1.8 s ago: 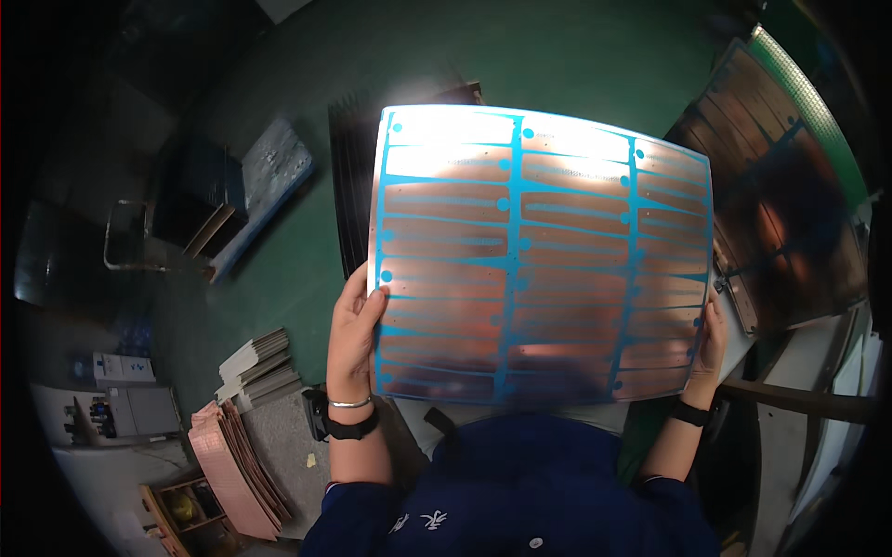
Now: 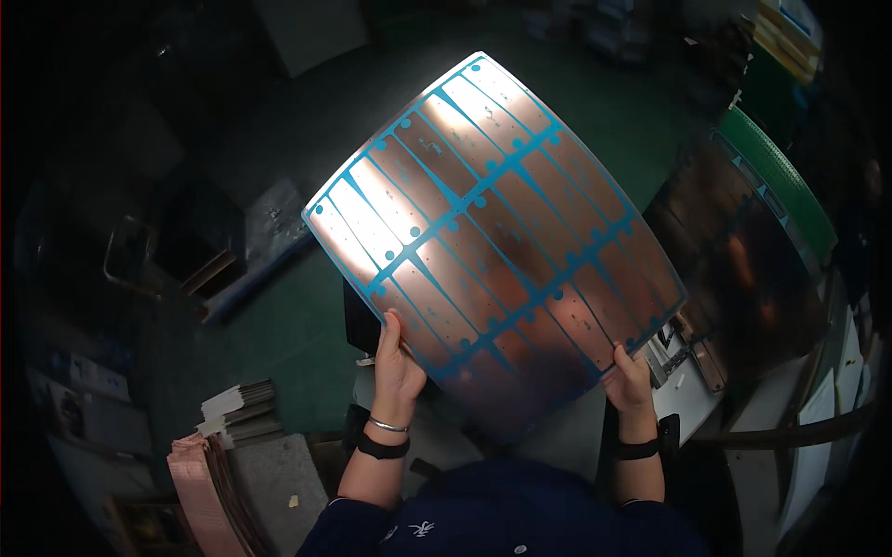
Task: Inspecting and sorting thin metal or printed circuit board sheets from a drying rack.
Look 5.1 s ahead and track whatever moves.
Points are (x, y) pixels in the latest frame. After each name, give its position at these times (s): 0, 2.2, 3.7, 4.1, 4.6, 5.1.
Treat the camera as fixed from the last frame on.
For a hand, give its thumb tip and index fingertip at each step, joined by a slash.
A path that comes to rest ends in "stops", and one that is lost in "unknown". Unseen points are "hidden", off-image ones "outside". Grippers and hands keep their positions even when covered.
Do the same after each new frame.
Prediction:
copper circuit board sheet with blue pattern: (495, 251) (525, 203) (484, 235) hidden hidden hidden
right hand: (639, 339)/(625, 326) (560, 187)/(555, 181) (489, 195)/(485, 167) (492, 242)/(492, 214) (537, 258)/(541, 238) (555, 235)/(543, 226)

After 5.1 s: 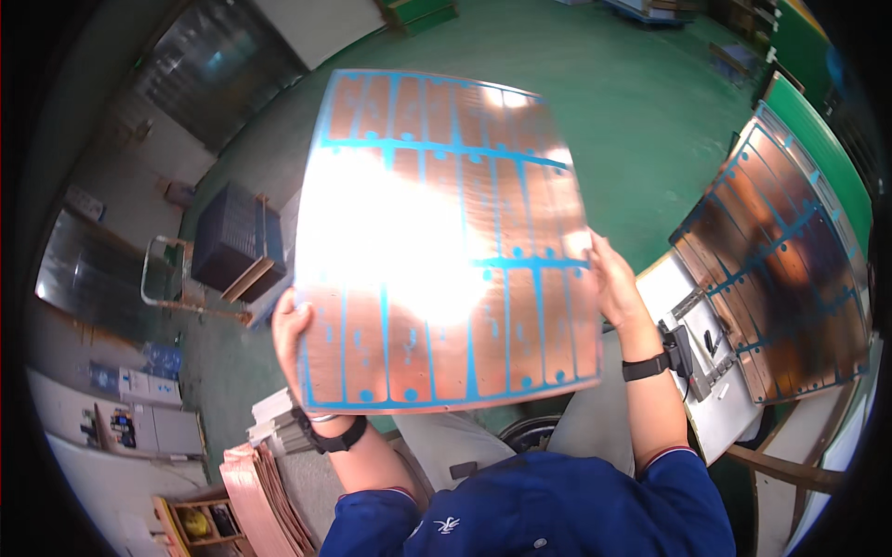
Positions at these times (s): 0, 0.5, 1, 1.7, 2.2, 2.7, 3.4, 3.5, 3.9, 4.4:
copper circuit board sheet with blue pattern: (443, 230) (456, 232) (490, 310) (480, 249) (496, 333) (470, 251) (484, 291) (488, 285) (492, 294) (482, 222)
left hand: (303, 306)/(319, 296) (359, 364)/(377, 339) (354, 366)/(367, 354) (306, 362)/(313, 351) (327, 315)/(343, 290) (410, 383)/(423, 354) (375, 377)/(383, 356) (373, 378)/(383, 359) (372, 380)/(388, 360) (399, 392)/(412, 361)
right hand: (595, 243)/(582, 230) (593, 284)/(587, 252) (706, 286)/(685, 270) (706, 293)/(701, 277) (692, 290)/(673, 270) (645, 308)/(628, 290) (662, 344)/(645, 354) (658, 348)/(641, 356) (669, 332)/(633, 334) (619, 309)/(606, 288)

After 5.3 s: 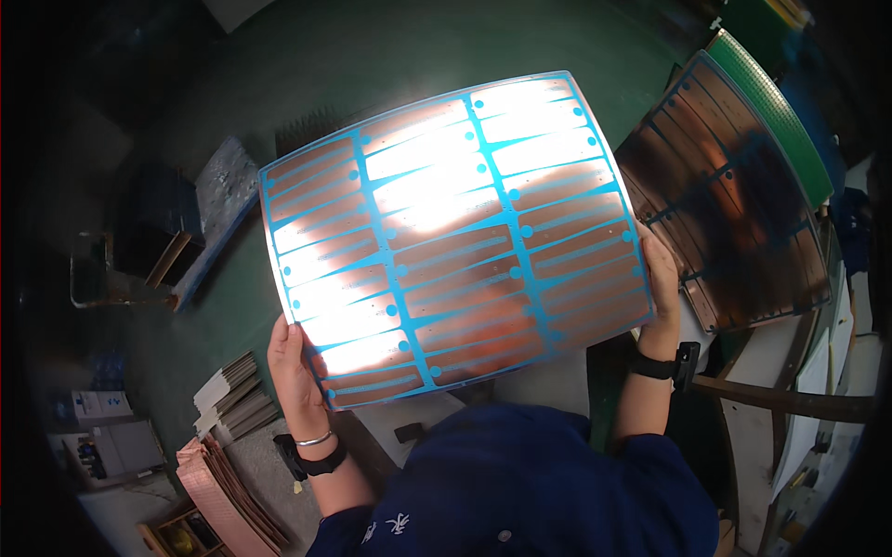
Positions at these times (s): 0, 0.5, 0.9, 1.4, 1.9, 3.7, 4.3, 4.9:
copper circuit board sheet with blue pattern: (449, 234) (452, 249) (450, 246) (426, 170) (424, 272) (398, 136) (439, 232) (432, 251)
left hand: (293, 322)/(304, 310) (287, 327)/(298, 322) (283, 327)/(291, 317) (226, 335)/(229, 325) (221, 285)/(227, 251) (340, 328)/(344, 298) (277, 319)/(290, 304) (272, 324)/(278, 311)
right hand: (651, 235)/(626, 217) (633, 235)/(602, 218) (627, 237)/(597, 221) (657, 225)/(650, 202) (630, 206)/(613, 189) (547, 241)/(532, 216) (661, 220)/(629, 211) (626, 230)/(595, 211)

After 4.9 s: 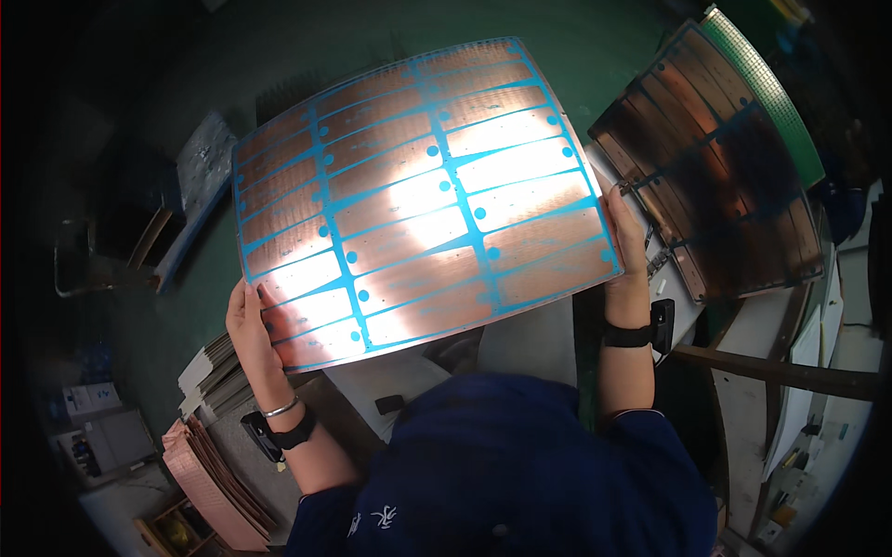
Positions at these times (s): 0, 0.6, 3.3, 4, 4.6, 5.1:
copper circuit board sheet with blue pattern: (415, 202) (415, 211) (447, 199) (437, 182) (424, 150) (443, 174)
left hand: (251, 286)/(257, 273) (245, 291)/(253, 280) (304, 286)/(304, 258) (254, 295)/(276, 259) (258, 283)/(261, 270) (243, 284)/(251, 276)
right hand: (617, 187)/(584, 168) (598, 192)/(565, 173) (602, 212)/(577, 206) (587, 203)/(568, 202) (667, 192)/(652, 166) (662, 214)/(644, 190)

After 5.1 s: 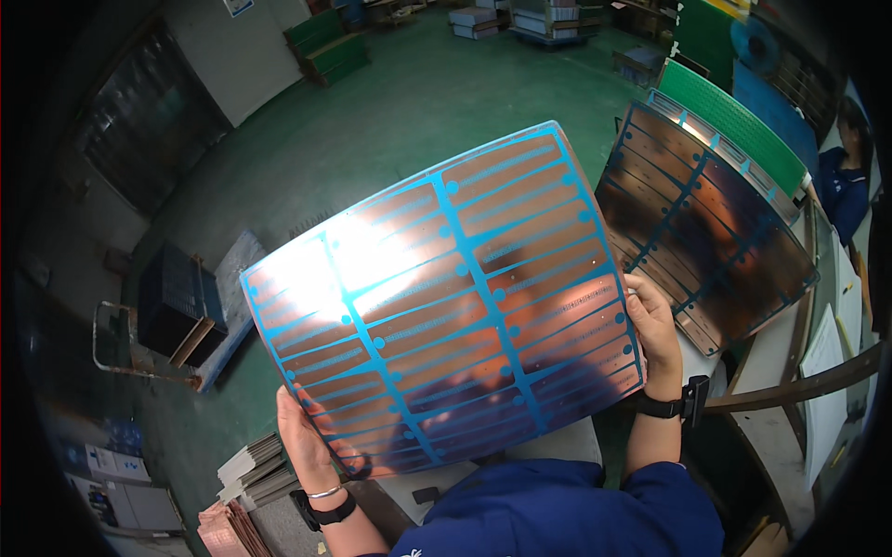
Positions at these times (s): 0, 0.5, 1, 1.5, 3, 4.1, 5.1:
copper circuit board sheet with blue pattern: (439, 306) (461, 346) (443, 353) (413, 280) (444, 216) (437, 263) hidden
left hand: (292, 392)/(298, 386) (285, 373)/(286, 350) (273, 369)/(292, 349) (331, 377)/(342, 354) (442, 296)/(433, 283) (436, 305)/(435, 283) (440, 298)/(420, 273)
right hand: (630, 296)/(613, 279) (629, 264)/(624, 255) (630, 266)/(605, 257) (586, 300)/(563, 290) (510, 238)/(508, 215) (450, 278)/(445, 250) (457, 277)/(457, 269)

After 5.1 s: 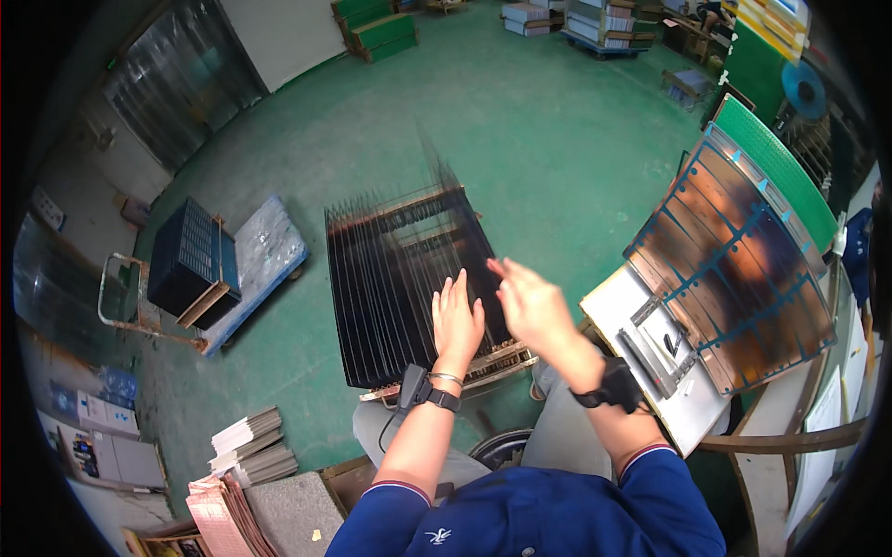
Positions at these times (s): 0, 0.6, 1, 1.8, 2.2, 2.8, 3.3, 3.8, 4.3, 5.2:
copper circuit board sheet with blue pattern: (463, 244) (539, 287) (492, 294) (477, 212) (496, 289) (515, 330) (525, 411) (497, 362) (467, 262) (514, 230)
left hand: (478, 302)/(462, 274) (407, 320)/(423, 306) (367, 340)/(373, 318) (370, 379)/(379, 363) (348, 379)/(351, 376) (335, 378)/(345, 379) (306, 370)/(304, 360) (303, 348)/(321, 325) (426, 405)/(429, 377) (361, 394)/(389, 358)
right hand: (509, 288)/(507, 279) (715, 309)/(700, 283) (659, 331)/(635, 319) (569, 327)/(557, 299) (693, 316)/(671, 299) (673, 345)/(657, 332) (672, 322)/(670, 313) (654, 324)/(633, 321) (602, 348)/(592, 330) (617, 336)/(605, 308)

